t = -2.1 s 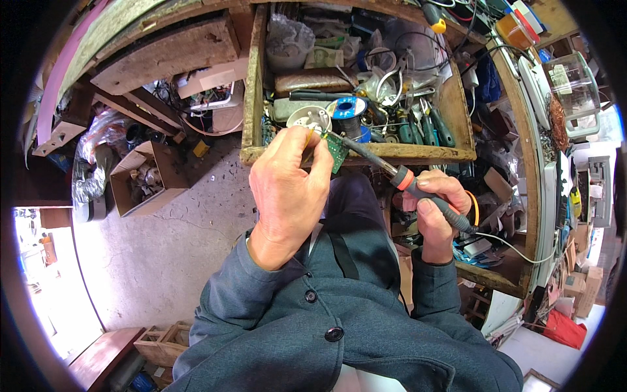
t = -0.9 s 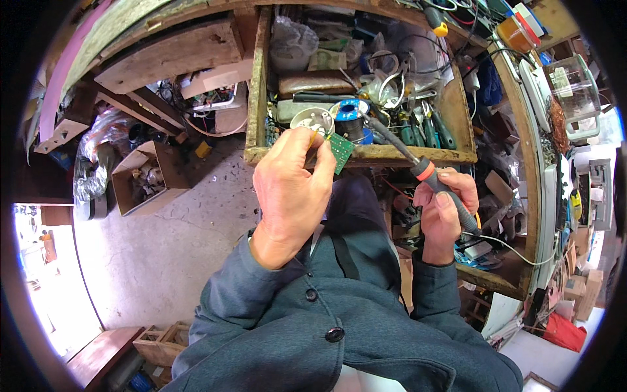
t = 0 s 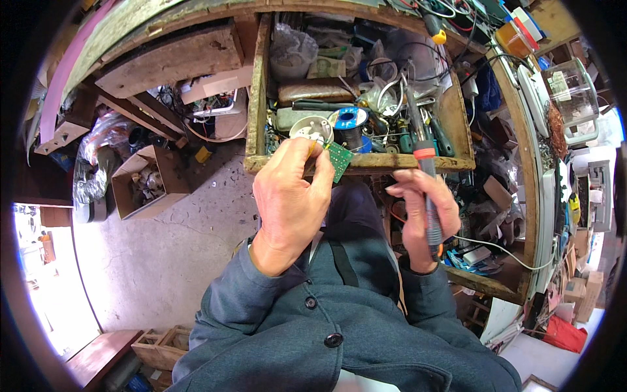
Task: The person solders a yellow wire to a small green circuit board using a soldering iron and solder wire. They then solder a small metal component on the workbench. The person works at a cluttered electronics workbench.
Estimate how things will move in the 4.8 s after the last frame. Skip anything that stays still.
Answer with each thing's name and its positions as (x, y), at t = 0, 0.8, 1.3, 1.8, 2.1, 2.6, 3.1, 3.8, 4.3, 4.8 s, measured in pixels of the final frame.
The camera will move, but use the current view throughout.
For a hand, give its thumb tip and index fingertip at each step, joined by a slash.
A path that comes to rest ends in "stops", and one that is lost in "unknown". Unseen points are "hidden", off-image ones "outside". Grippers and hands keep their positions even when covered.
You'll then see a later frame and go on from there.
grey and red soldering iron: (424, 154) (369, 136) (369, 137) (366, 135) (366, 135) (365, 134) (367, 132) (370, 116) (386, 110) (420, 56)
green circuit board with yellow lead: (339, 160) (339, 159) (337, 159) (334, 160) (333, 160) (333, 159) (334, 157) (343, 134) (349, 137) (350, 135)
left hand: (322, 153)/(316, 154) (327, 155)/(317, 157) (320, 163)/(315, 151) (319, 147)/(317, 135) (317, 141)/(317, 130) (321, 135)/(326, 127) (316, 130)/(311, 115) (256, 103)/(268, 96) (269, 92)/(275, 81) (298, 64)/(293, 58)
right hand: (400, 189)/(412, 175) (336, 181)/(353, 163) (334, 179)/(356, 164) (335, 178)/(353, 164) (336, 179)/(354, 166) (337, 178)/(352, 166) (338, 177)/(355, 160) (348, 155)/(363, 132) (356, 151)/(375, 132) (392, 88)/(407, 77)

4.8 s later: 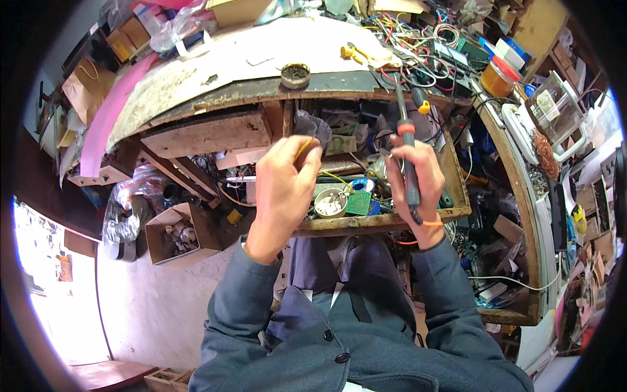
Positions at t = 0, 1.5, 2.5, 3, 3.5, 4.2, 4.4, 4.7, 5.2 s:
grey and red soldering iron: (407, 131) (399, 74) (424, 71) (405, 72) (402, 72) (401, 73) (398, 73) (390, 74) (379, 82)
short yellow wire: (303, 148) (337, 74) (380, 79) (348, 81) (343, 98) (344, 93) (345, 89) (343, 85) (333, 91)
left hand: (316, 150)/(312, 144) (339, 77)/(328, 78) (376, 70)/(393, 61) (336, 80)/(334, 76) (329, 88)/(331, 85) (327, 85)/(323, 86) (329, 81)/(325, 81) (364, 94)/(359, 98) (363, 98)/(364, 106)
right hand: (389, 161)/(397, 152) (387, 100)/(389, 86) (402, 94)/(412, 81) (390, 98)/(396, 86) (388, 99)/(393, 87) (388, 99)/(391, 88) (386, 100)/(389, 89) (379, 102)/(385, 93) (375, 105)/(378, 100)

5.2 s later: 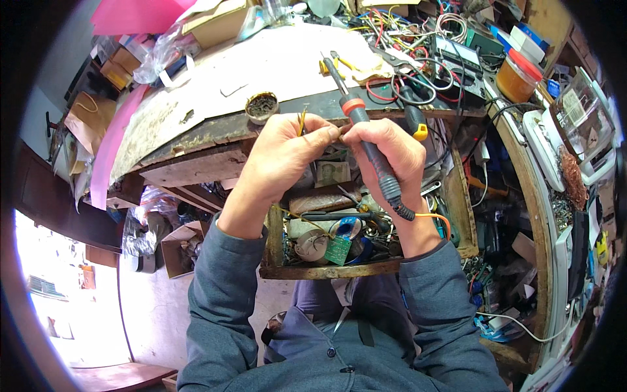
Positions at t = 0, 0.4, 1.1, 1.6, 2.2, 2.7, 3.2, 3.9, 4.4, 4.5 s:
grey and red soldering iron: (354, 108) (372, 94) (363, 99) (346, 112) (344, 116) (354, 106) (388, 90) (386, 92) (384, 92) (380, 93)
short yellow wire: (302, 123) (317, 133) (318, 152) (322, 159) (328, 168) (310, 161) (316, 116) (319, 120) (324, 109) (327, 108)
small metal plug component: (342, 130) (347, 124) (342, 143) (334, 152) (331, 157) (327, 144) (330, 108) (332, 107) (337, 106) (338, 107)
left hand: (338, 129)/(343, 137) (329, 143)/(338, 125) (342, 159)/(351, 165) (333, 167)/(337, 165) (316, 173)/(325, 148) (309, 160)/(315, 139) (312, 119)/(316, 106) (310, 116)/(320, 105) (314, 113)/(320, 104) (316, 113)/(320, 104)
right hand: (353, 137)/(352, 134) (360, 129)/(372, 118) (355, 137)/(374, 120) (343, 152)/(360, 130) (338, 160)/(354, 139) (344, 145)/(360, 127) (370, 118)/(385, 106) (373, 119)/(385, 109) (372, 118)/(379, 111) (370, 119)/(374, 113)

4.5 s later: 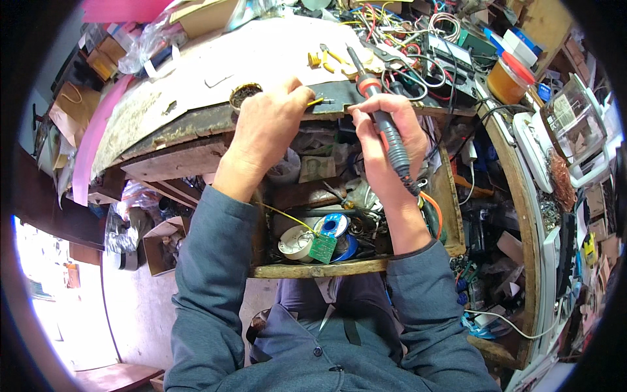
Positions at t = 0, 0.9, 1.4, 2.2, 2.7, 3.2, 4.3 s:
grey and red soldering iron: (369, 87) (358, 89) (357, 95) (371, 87) (372, 87) stops
short yellow wire: (313, 102) (312, 133) (310, 139) (306, 114) (303, 95) (302, 94) (316, 96)
small metal plug component: (324, 101) (331, 117) (337, 121) (327, 104) (319, 101) stops
left hand: (301, 107)/(306, 98) (308, 131)/(325, 110) (307, 130)/(329, 114) (304, 112)/(316, 100) (307, 104)/(307, 94) (301, 106)/(301, 92) (312, 103)/(309, 98)
right hand: (358, 114)/(363, 107) (346, 121)/(356, 113) (348, 124)/(358, 117) (348, 117)/(363, 109) (351, 113)/(365, 107) (356, 109)/(368, 104) (362, 107)/(371, 99)

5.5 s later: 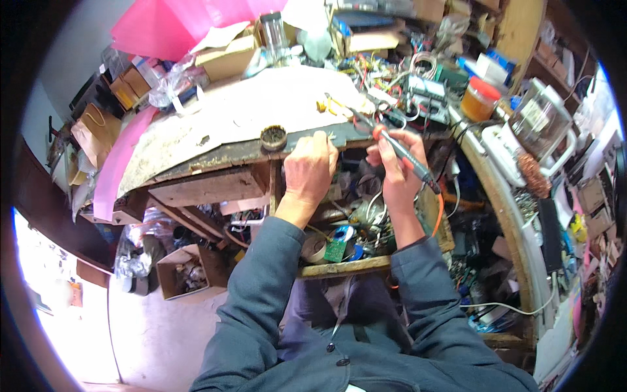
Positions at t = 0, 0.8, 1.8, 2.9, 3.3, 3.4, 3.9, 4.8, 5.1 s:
grey and red soldering iron: (380, 133) (397, 128) (384, 142) (380, 146) (379, 153) (378, 154) (375, 157) stops
right hand: (385, 141)/(392, 134) (412, 122)/(409, 122) (395, 137)/(397, 141) (389, 146)/(390, 143) (386, 163)/(389, 150) (385, 165)/(388, 152) (383, 169)/(386, 155) stops

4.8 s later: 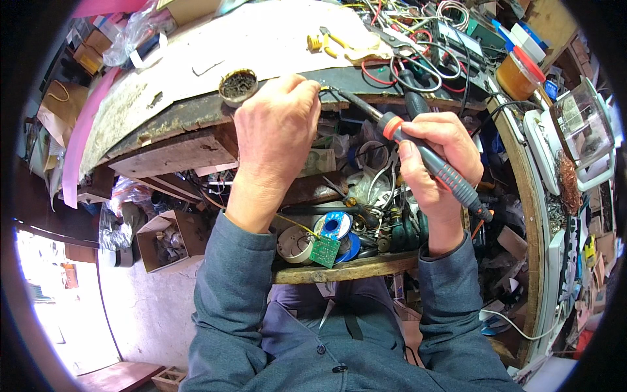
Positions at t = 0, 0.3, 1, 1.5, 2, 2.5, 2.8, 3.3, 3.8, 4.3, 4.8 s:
grey and red soldering iron: (392, 126) (391, 127) (390, 130) (390, 130) (390, 131) (388, 132) (387, 133) stops
right hand: (402, 145)/(410, 125) (401, 145)/(410, 126) (401, 146)/(407, 130) (398, 145)/(405, 130) (398, 145)/(405, 130) (396, 147)/(402, 134) (399, 150)/(401, 136) (396, 154)/(394, 142) (401, 148)/(403, 136) (398, 150)/(399, 137) (396, 153)/(396, 139)

